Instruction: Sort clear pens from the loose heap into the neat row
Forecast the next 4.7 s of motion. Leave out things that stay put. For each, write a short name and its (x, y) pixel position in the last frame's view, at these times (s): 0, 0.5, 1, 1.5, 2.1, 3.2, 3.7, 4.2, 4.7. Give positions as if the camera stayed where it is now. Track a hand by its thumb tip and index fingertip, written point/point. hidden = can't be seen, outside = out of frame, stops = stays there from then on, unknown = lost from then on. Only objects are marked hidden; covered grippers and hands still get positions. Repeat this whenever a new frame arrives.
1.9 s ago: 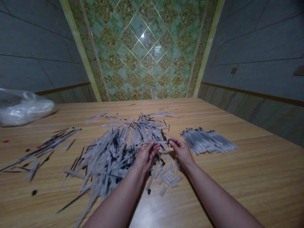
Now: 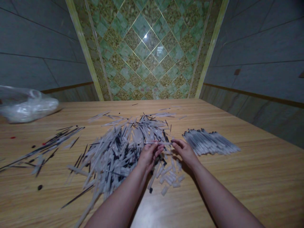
clear pen: (158, 143) (160, 144) (159, 144) (151, 144) (166, 144) (171, 138) (225, 141) hidden hidden
left hand: (159, 143)/(158, 142) (159, 143)/(159, 143) (160, 143)/(159, 143) (155, 140)/(155, 142) (164, 149)/(166, 146) (160, 147)/(161, 138) (148, 146)/(147, 147) (162, 150)/(156, 151) (155, 143)/(151, 149)
right hand: (174, 143)/(171, 145) (174, 143)/(172, 146) (174, 144)/(172, 148) (164, 155)/(166, 156) (177, 143)/(174, 140) (184, 139)/(181, 136) (215, 138)/(214, 135) (180, 141)/(176, 140) (168, 151)/(170, 152)

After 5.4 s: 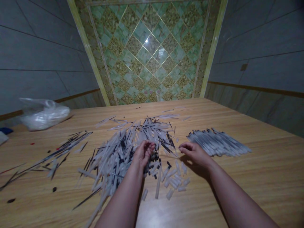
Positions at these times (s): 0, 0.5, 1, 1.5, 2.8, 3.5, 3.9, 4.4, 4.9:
clear pen: (152, 146) (153, 146) (161, 145) (152, 144) (159, 145) stops
left hand: (149, 142)/(149, 142) (149, 142)/(149, 143) (161, 146)/(161, 145) (154, 142)/(154, 140) (165, 147)/(164, 144) (166, 147)/(165, 145) (167, 147)/(167, 146) stops
right hand: (181, 149)/(180, 150) (181, 150)/(179, 152) (177, 146)/(175, 140) outside/(172, 219) (173, 148)/(172, 145) (174, 147)/(174, 145) (174, 145)/(174, 152) (174, 147)/(172, 147) (174, 149)/(172, 150)

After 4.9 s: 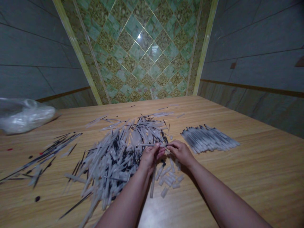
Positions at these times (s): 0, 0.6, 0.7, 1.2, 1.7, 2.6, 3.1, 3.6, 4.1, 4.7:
clear pen: (152, 145) (152, 145) (153, 145) (153, 146) (153, 146) (152, 145) (152, 145) (162, 145) (163, 146) (164, 150)
left hand: (159, 144)/(161, 145) (161, 145)/(162, 144) (161, 145)/(162, 144) (161, 145)/(161, 144) (161, 145)/(162, 144) (156, 143)/(157, 145) (154, 145)/(155, 144) (158, 148)/(160, 146) (159, 150)/(161, 148) (161, 152)/(164, 153)
right hand: (168, 147)/(166, 148) (168, 146)/(167, 143) (168, 146)/(168, 146) (169, 145)/(167, 147) (168, 147)/(166, 146) (168, 151)/(173, 156) (171, 151)/(170, 154) (175, 143)/(172, 141) (174, 145)/(171, 144) (172, 149)/(170, 148)

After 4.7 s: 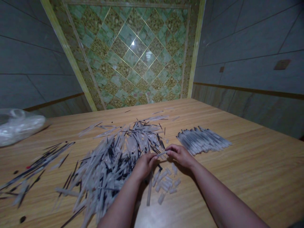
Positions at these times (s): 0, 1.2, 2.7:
clear pen: (160, 155) (164, 144) hidden
left hand: (157, 157)/(160, 158) (157, 153)/(155, 142) (152, 157)/(150, 161)
right hand: (168, 153)/(166, 152) (177, 144)/(175, 141) (172, 151)/(167, 149)

